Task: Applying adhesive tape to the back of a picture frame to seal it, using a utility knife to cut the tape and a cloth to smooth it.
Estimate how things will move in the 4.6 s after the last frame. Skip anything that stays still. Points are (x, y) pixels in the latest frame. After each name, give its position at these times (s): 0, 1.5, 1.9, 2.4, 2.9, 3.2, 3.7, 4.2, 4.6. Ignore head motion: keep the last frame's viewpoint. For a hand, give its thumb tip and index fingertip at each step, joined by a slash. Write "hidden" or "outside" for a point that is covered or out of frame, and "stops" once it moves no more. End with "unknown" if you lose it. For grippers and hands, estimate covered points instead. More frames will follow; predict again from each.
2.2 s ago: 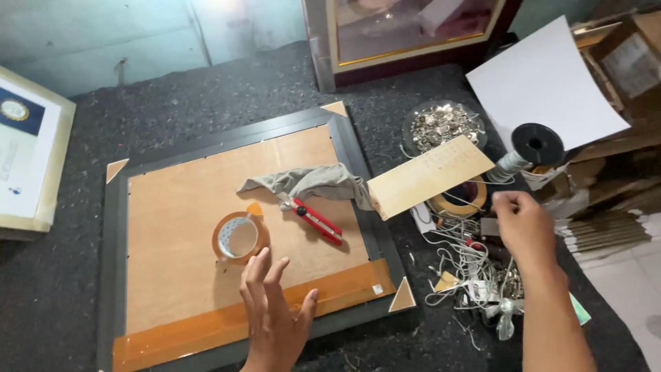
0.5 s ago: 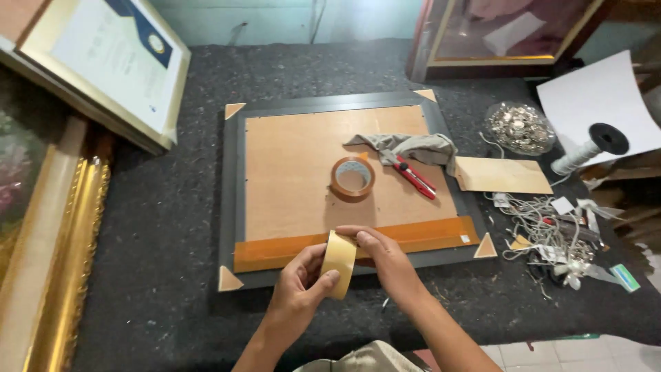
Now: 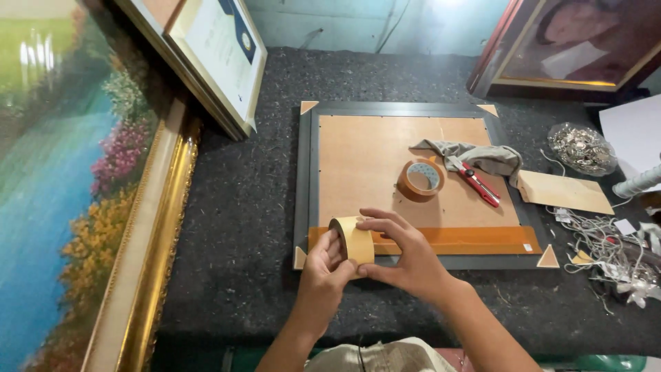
roll of tan paper tape: (351, 246) (387, 251) (381, 253) (383, 253) (378, 252) (381, 252) (380, 251) (380, 243) (378, 242)
left hand: (360, 258)/(352, 219) (399, 274)/(388, 239) (392, 277)/(385, 244) (393, 277)/(382, 241) (390, 274)/(379, 242) (391, 275)/(383, 238) (390, 261)/(382, 233) (397, 257)/(384, 228) (396, 258)/(381, 225)
right hand: (358, 269)/(356, 228) (404, 280)/(417, 249) (402, 283)/(406, 244) (401, 284)/(408, 241) (400, 282)/(407, 234) (401, 282)/(399, 242) (395, 271)/(399, 230) (389, 265)/(397, 228) (386, 265)/(397, 227)

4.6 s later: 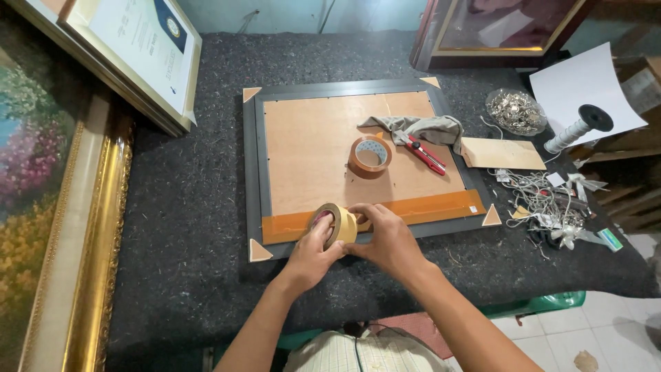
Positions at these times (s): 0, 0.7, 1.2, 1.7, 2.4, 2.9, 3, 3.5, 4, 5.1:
roll of tan paper tape: (334, 227) (332, 227) (328, 225) (331, 231) (330, 233) (329, 231) (329, 232) (320, 236) (324, 234) (327, 234)
left hand: (350, 241)/(335, 210) (347, 238)/(335, 211) (344, 237)/(332, 208) (350, 247)/(338, 215) (345, 252)/(338, 217) (343, 251)/(339, 222) (343, 251)/(339, 223) (349, 254)/(339, 240) (352, 254)/(343, 243) (355, 257)/(346, 245)
right hand: (344, 249)/(351, 210) (343, 248)/(351, 217) (342, 248)/(344, 214) (350, 251)/(349, 218) (346, 251)/(349, 216) (344, 248)/(347, 210) (343, 248)/(348, 210) (338, 253)/(332, 213) (345, 249)/(337, 213) (348, 232)/(343, 210)

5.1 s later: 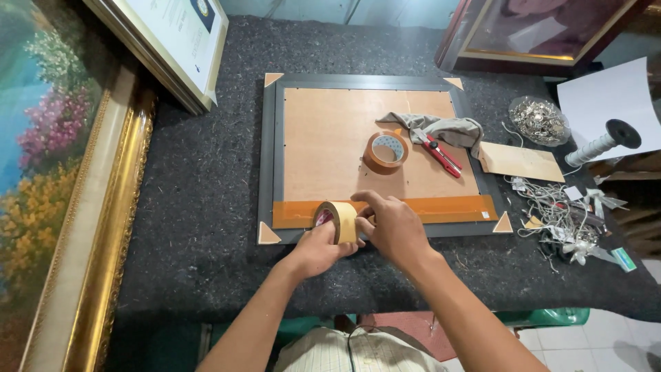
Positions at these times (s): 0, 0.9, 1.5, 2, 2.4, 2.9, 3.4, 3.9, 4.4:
roll of tan paper tape: (337, 223) (358, 221) (398, 214) (420, 222) stops
left hand: (363, 247)/(355, 235) (375, 249)/(357, 234) (424, 237)/(415, 210) (442, 238)/(441, 226) (441, 233)/(435, 230) (440, 236)/(436, 233) (442, 231)/(435, 230) stops
right hand: (358, 223)/(355, 201) (376, 225)/(374, 221) (518, 218)/(517, 218) (515, 228)/(514, 227) (522, 228)/(520, 228) (516, 227)/(517, 229) stops

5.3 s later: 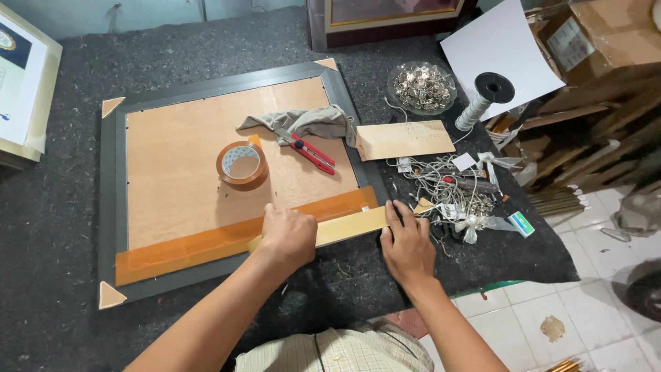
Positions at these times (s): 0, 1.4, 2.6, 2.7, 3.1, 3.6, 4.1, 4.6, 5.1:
roll of tan paper tape: (276, 241) (275, 239) (276, 239) (275, 239) (276, 235) (280, 231) (175, 253) outside (16, 308)
left hand: (307, 239)/(303, 240) (308, 238)/(302, 233) (309, 240)/(302, 234) (312, 244)/(303, 234) (310, 240)/(305, 232) (313, 233)/(310, 225) (199, 277)/(215, 224) (7, 319)/(17, 282) (69, 301)/(44, 284)
right hand: (388, 229)/(388, 203) (388, 237)/(397, 201) (373, 241)/(386, 208) (352, 248)/(364, 215) (362, 245)/(373, 216) (345, 244)/(365, 216) (317, 257)/(331, 216) (215, 306)/(193, 254) (131, 332)/(97, 285)

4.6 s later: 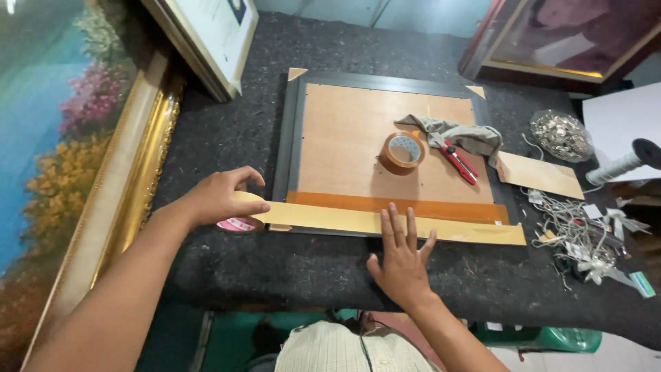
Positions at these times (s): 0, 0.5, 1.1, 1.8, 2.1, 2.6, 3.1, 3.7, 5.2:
roll of tan paper tape: (240, 212) (228, 208) (225, 210) (227, 211) (227, 211) (228, 211) (227, 210) (224, 213) (222, 215)
grey cloth: (460, 135) (460, 135) (460, 135) (460, 135) (460, 135) (460, 135) (460, 135) (460, 135) (529, 128)
left hand: (266, 210)/(262, 187) (263, 217)/(245, 197) (256, 220)/(248, 187) (256, 219)/(249, 184) (255, 218)/(249, 185) (256, 219)/(250, 187) (258, 209)/(248, 187) (270, 201)/(256, 170) (443, 210)/(437, 186)
right hand: (375, 260)/(382, 211) (308, 257)/(301, 210) (300, 256)/(292, 209) (294, 259)/(291, 212) (293, 261)/(287, 217) (287, 251)/(272, 217) (282, 243)/(270, 215) (332, 250)/(325, 235) (587, 107)/(595, 133)

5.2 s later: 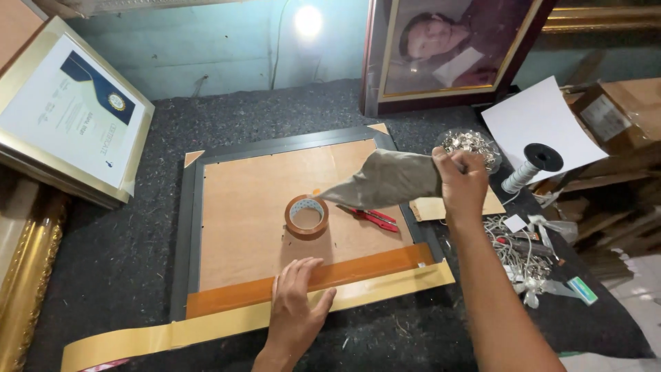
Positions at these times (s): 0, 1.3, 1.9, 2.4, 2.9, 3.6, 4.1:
grey cloth: (398, 178) (301, 330) (375, 328) (332, 328) (306, 329) (387, 324) (453, 282)
left hand: (332, 290)/(323, 263) (208, 366)/(209, 341) outside/(237, 335) (277, 360)/(267, 320) (279, 360)/(267, 319) (296, 355)/(288, 314) (358, 336)/(371, 297)
right hand: (437, 150)/(452, 175) (269, 338)/(275, 320) (367, 305)/(371, 286) (306, 325)/(304, 309) (279, 327)/(276, 317) (363, 304)/(366, 293) (430, 273)/(439, 267)

